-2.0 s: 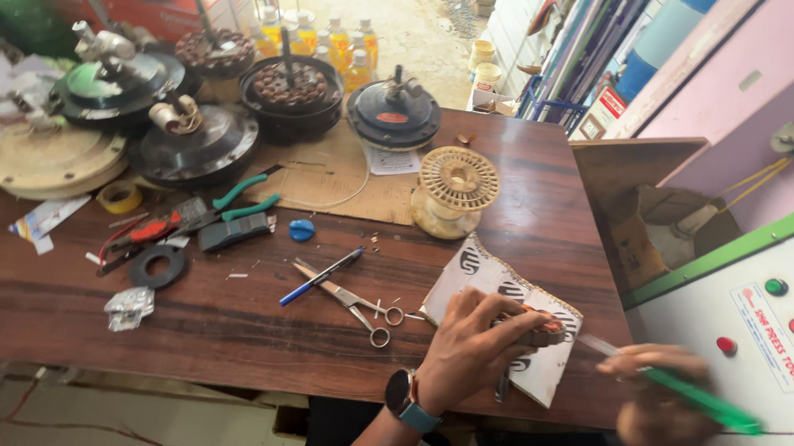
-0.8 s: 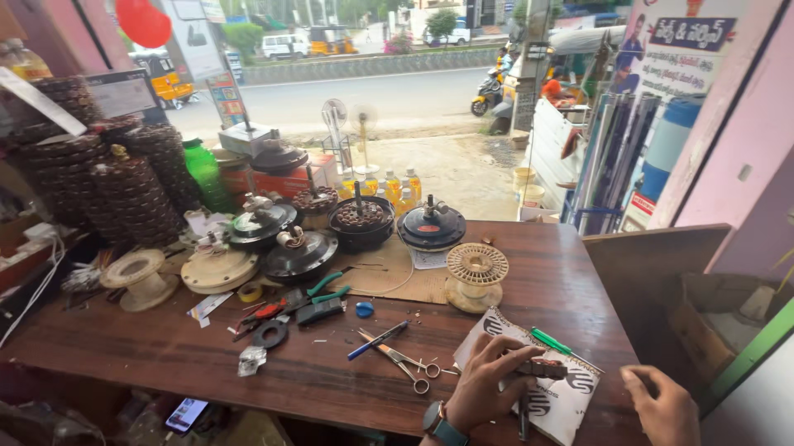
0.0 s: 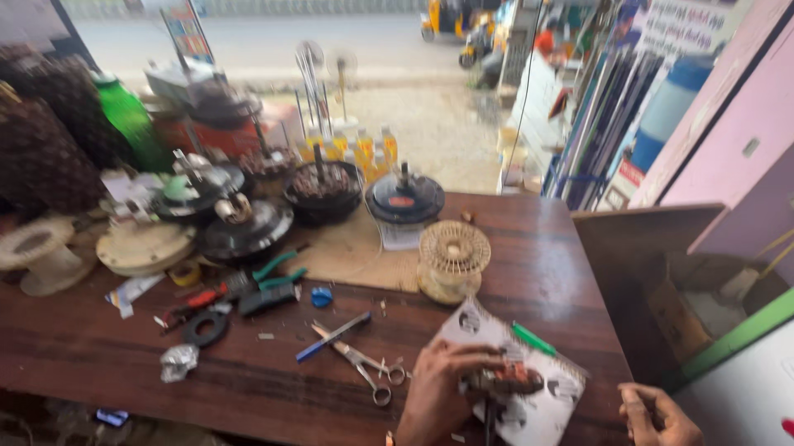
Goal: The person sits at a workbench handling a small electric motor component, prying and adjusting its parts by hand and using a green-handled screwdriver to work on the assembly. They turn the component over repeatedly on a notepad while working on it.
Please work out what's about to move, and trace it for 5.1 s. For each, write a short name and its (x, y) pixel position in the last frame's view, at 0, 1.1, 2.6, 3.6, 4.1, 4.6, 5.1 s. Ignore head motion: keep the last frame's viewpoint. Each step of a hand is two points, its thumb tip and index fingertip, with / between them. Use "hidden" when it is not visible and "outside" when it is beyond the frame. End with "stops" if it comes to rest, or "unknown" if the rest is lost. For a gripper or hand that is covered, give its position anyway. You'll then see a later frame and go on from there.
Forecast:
copper-wound motor stator with shaft: (504, 378) (504, 380) (501, 390) (504, 397) (494, 387) (512, 409) (507, 401)
left hand: (490, 393)/(503, 361) (488, 401)/(496, 352) (467, 412)/(487, 373) (514, 436)/(505, 432) (501, 413)/(490, 410) (518, 429)/(527, 401) (496, 434)/(531, 430)
right hand: (625, 388)/(623, 385) (636, 416)/(631, 411) outside/(552, 432) outside (526, 372)/(527, 365) (572, 409)/(571, 405) outside

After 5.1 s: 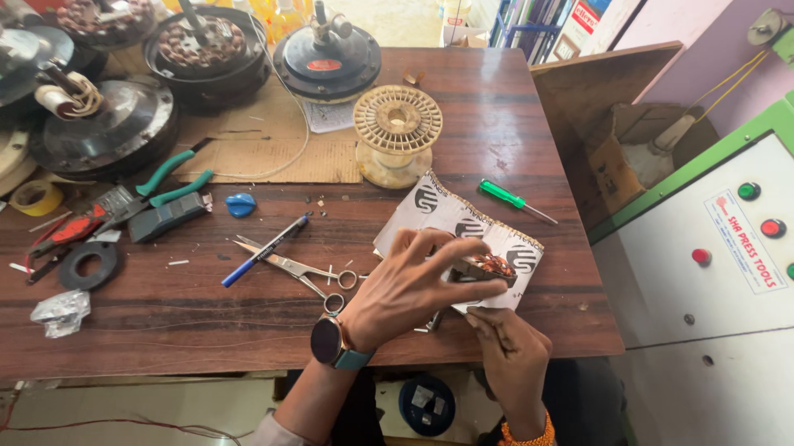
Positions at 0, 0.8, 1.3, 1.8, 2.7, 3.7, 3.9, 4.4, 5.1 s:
left hand: (464, 298)/(501, 289) (468, 298)/(462, 293) (476, 301)/(482, 300) (467, 285)/(474, 255) (471, 304)/(470, 296) (467, 287)/(481, 258) (467, 290)/(484, 271) (459, 288)/(471, 257) (471, 297)/(461, 293)
right hand: (474, 317)/(476, 311) (497, 239)/(496, 240) (500, 232)/(500, 234) (551, 303)/(550, 299) (495, 335)/(494, 328) (511, 289)/(511, 281) (485, 300)/(484, 292) (488, 297)/(488, 290) (507, 315)/(509, 308)

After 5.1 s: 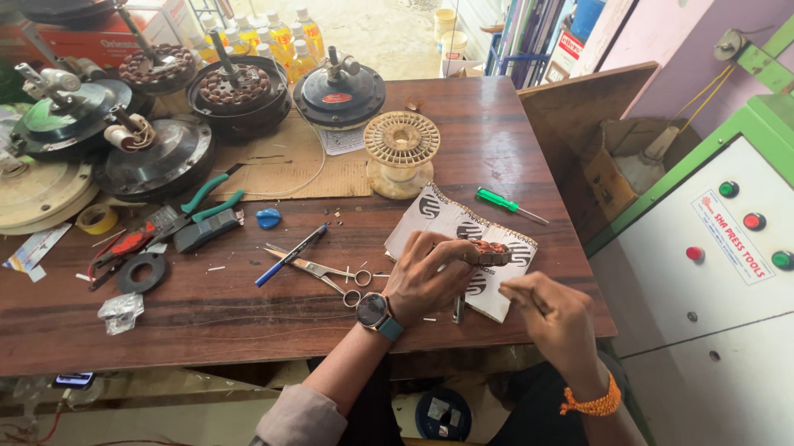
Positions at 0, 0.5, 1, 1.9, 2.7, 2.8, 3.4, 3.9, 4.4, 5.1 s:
left hand: (474, 274)/(464, 271) (469, 271)/(458, 263) (472, 263)/(483, 242) (475, 263)/(487, 240) (476, 285)/(502, 285) (479, 288)/(500, 286) (472, 274)/(469, 263) (472, 278)/(476, 263) (471, 266)/(474, 241) (462, 270)/(471, 251)
right hand: (506, 289)/(507, 283) (474, 225)/(481, 222) (506, 272)/(503, 261) (500, 285)/(499, 280) (491, 325)/(486, 314) (487, 325)/(484, 315) (483, 243)/(486, 237) (475, 225)/(478, 224) (509, 248)/(509, 244) (482, 298)/(478, 295)

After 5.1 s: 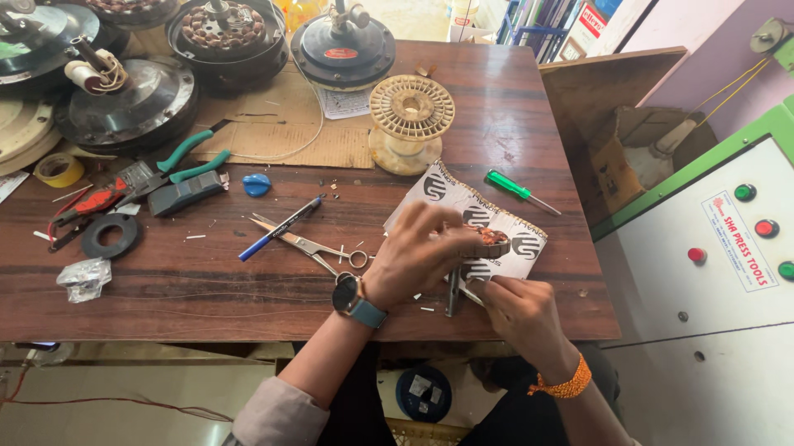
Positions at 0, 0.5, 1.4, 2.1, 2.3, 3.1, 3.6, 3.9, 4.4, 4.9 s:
copper-wound motor stator with shaft: (471, 243) (483, 248) (471, 244) (477, 245) (481, 247) (490, 250) (481, 248) stops
left hand: (465, 262)/(477, 243) (477, 271)/(470, 268) (483, 276)/(486, 227) (472, 266)/(496, 251) (474, 270)/(507, 262) (480, 283)/(496, 286) (478, 268)/(470, 262) (482, 265)/(478, 252) (474, 263)/(496, 238) (460, 274)/(496, 238)
right hand: (482, 293)/(478, 289) (510, 292)/(507, 281) (477, 207)/(476, 204) (494, 277)/(496, 273) (499, 286)/(500, 280) (500, 315)/(496, 306) (495, 234)/(501, 229) (491, 223)/(492, 217) (529, 261)/(529, 254) (505, 289)/(502, 282)

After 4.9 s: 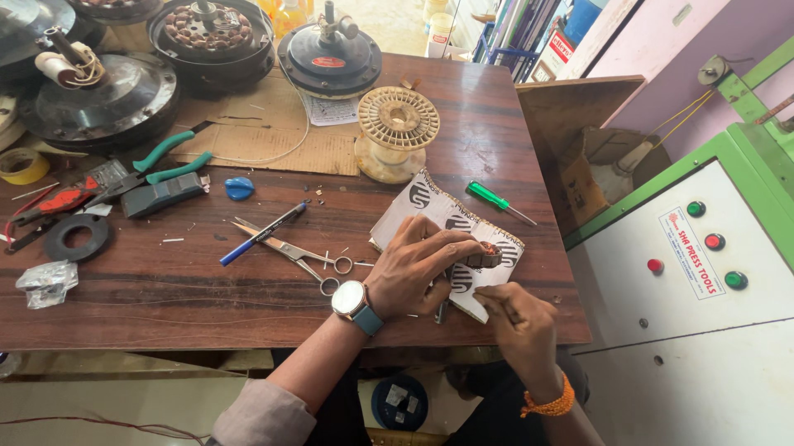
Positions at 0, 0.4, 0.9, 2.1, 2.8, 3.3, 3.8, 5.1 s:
left hand: (443, 281)/(479, 245) (470, 288)/(476, 287) (464, 271)/(455, 269) (468, 273)/(483, 257) (466, 279)/(455, 273) (470, 281)/(478, 253) (470, 272)/(480, 243) (465, 277)/(450, 271)
right hand: (485, 295)/(483, 289) (487, 311)/(487, 298) (475, 239)/(479, 231) (478, 284)/(479, 279) (493, 266)/(498, 258) (477, 223)/(475, 221) (504, 278)/(505, 269) (475, 230)/(476, 225)

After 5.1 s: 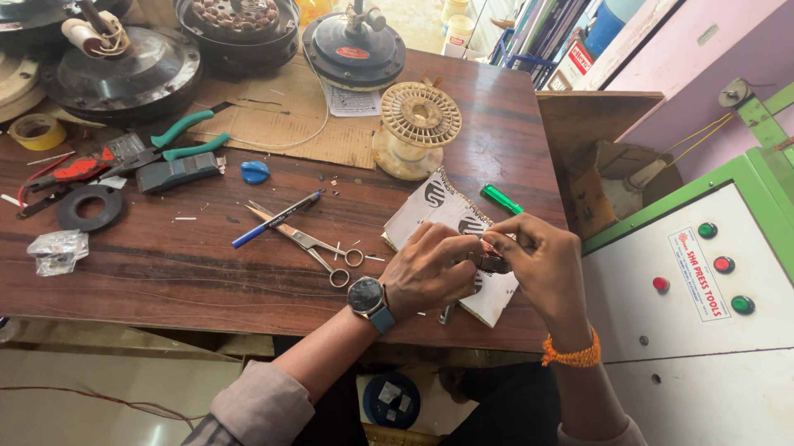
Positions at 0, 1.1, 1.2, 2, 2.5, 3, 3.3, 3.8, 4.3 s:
left hand: (475, 280)/(461, 273) (479, 293)/(508, 286) (476, 298)/(501, 302) (477, 279)/(463, 269) (485, 281)/(500, 250) (476, 290)/(508, 290) (481, 287)/(481, 284) (478, 282)/(461, 278) (487, 282)/(499, 248)
right hand: (490, 234)/(490, 229) (481, 307)/(482, 298) (474, 314)/(477, 302) (489, 239)/(492, 235) (512, 246)/(512, 242) (488, 302)/(491, 296) (503, 320)/(503, 310) (520, 235)/(521, 235) (497, 223)/(496, 221)

